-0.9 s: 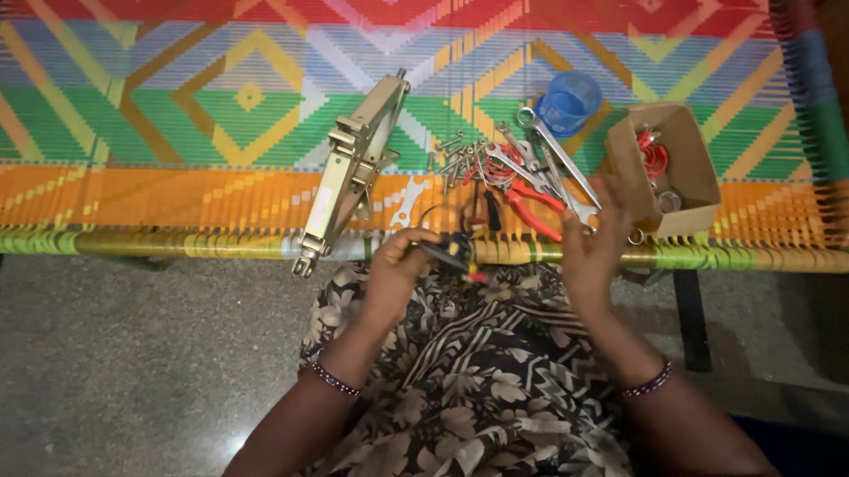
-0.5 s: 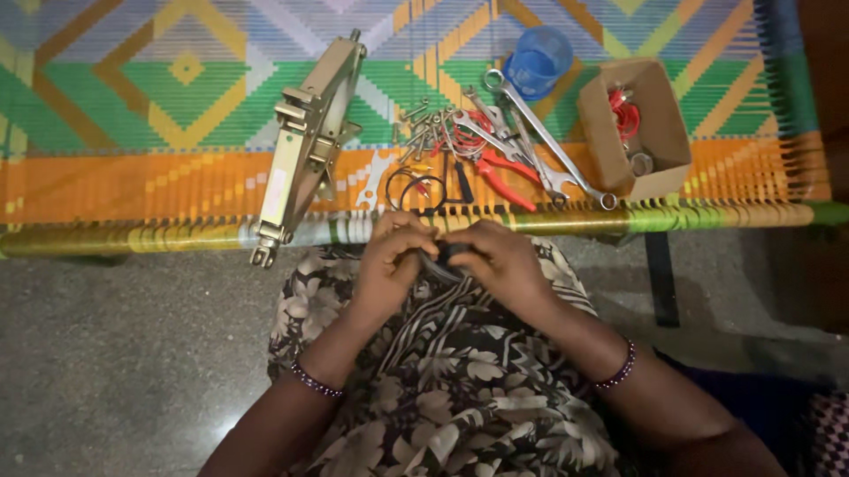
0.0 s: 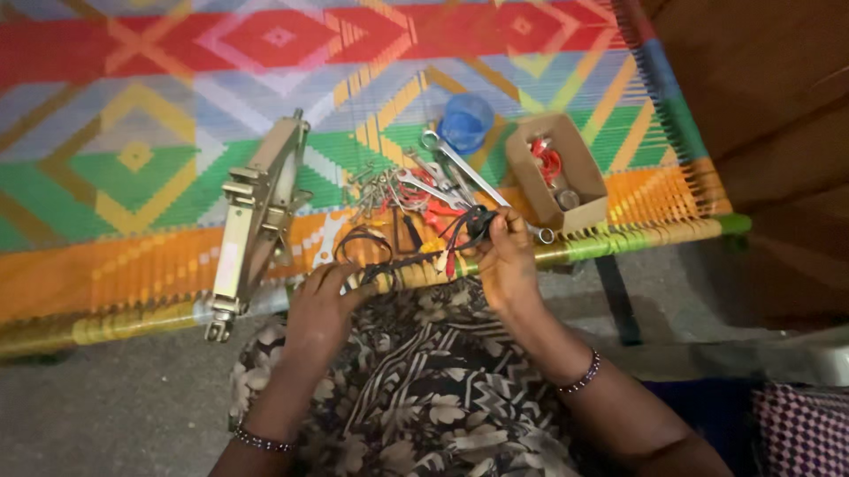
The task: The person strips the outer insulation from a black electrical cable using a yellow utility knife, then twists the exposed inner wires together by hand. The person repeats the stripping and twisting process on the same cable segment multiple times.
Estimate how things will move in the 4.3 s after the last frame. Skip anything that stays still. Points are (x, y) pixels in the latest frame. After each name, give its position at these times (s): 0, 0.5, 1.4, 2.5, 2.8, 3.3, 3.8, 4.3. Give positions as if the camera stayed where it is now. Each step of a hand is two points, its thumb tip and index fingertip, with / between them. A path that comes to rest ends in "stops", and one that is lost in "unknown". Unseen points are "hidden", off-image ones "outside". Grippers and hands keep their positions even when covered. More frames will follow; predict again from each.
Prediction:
black cable with red and yellow plugs: (467, 229) (422, 256) (364, 253) (402, 239) (404, 257) (411, 265) (383, 264) (401, 251)
left hand: (344, 309)/(373, 290) (384, 277)/(387, 258) (346, 246)/(350, 237) (329, 237)/(331, 230) (358, 267)/(378, 268) (364, 293)/(368, 293) (362, 287)/(374, 245) (419, 308)/(418, 260)
right hand: (500, 220)/(496, 213) (452, 255)/(450, 242) (473, 258)/(459, 264) (472, 236)/(458, 229) (446, 244)/(439, 237) (487, 229)/(484, 217) (465, 243)/(467, 218) (445, 253)/(448, 263)

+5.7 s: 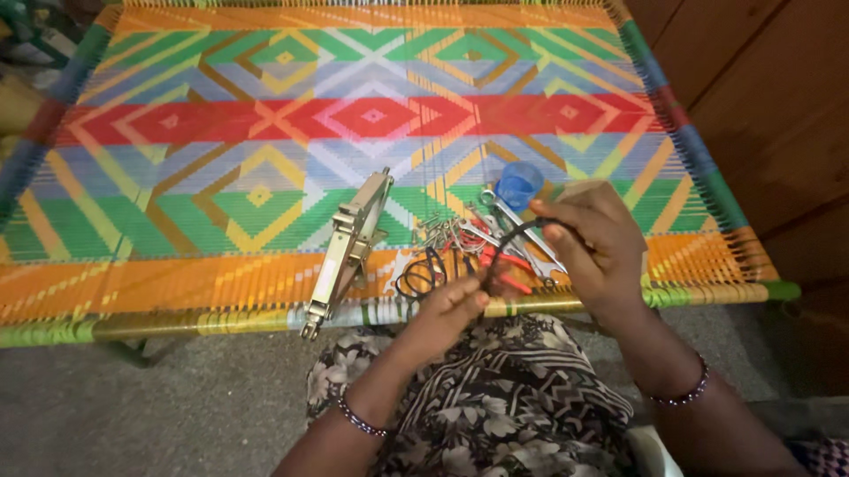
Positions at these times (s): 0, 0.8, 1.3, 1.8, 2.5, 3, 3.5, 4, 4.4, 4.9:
black cable with red and yellow plugs: (501, 252) (446, 288) (452, 296) (441, 295) (383, 279) (463, 289) (461, 298) (454, 301) (437, 283) (443, 277)
left hand: (487, 293)/(505, 274) (445, 294)/(462, 279) (446, 309)/(460, 326) (428, 286)/(435, 306) (356, 245)/(386, 249) (437, 288)/(455, 299) (451, 296)/(462, 320) (441, 283)/(464, 288) (407, 270)/(422, 276) (409, 268)/(423, 270)
right hand: (547, 229)/(539, 206) (471, 322)/(460, 305) (474, 278)/(469, 271) (472, 275)/(467, 263) (443, 333)/(435, 331) (508, 236)/(500, 220) (492, 248)/(485, 241) (468, 311)/(464, 303) (460, 334)/(448, 309) (471, 326)/(459, 319)

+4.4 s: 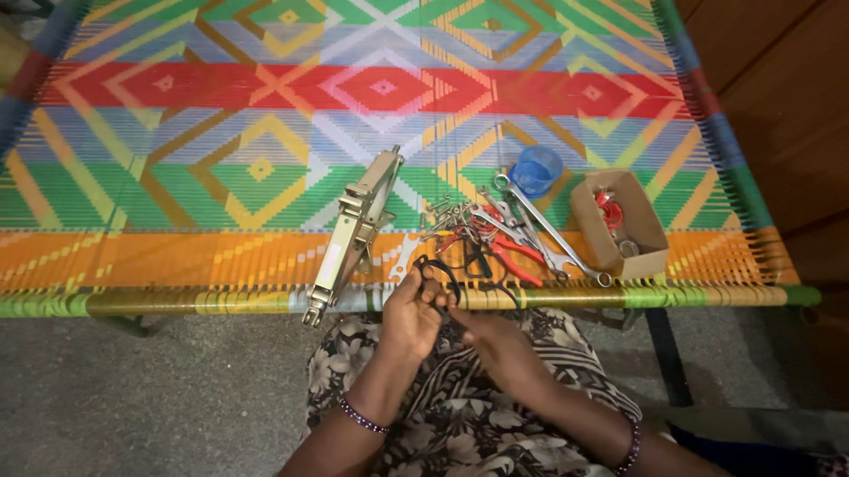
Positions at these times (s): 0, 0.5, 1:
right hand: (466, 338)/(454, 310) (477, 328)/(465, 319) (505, 326)/(513, 317)

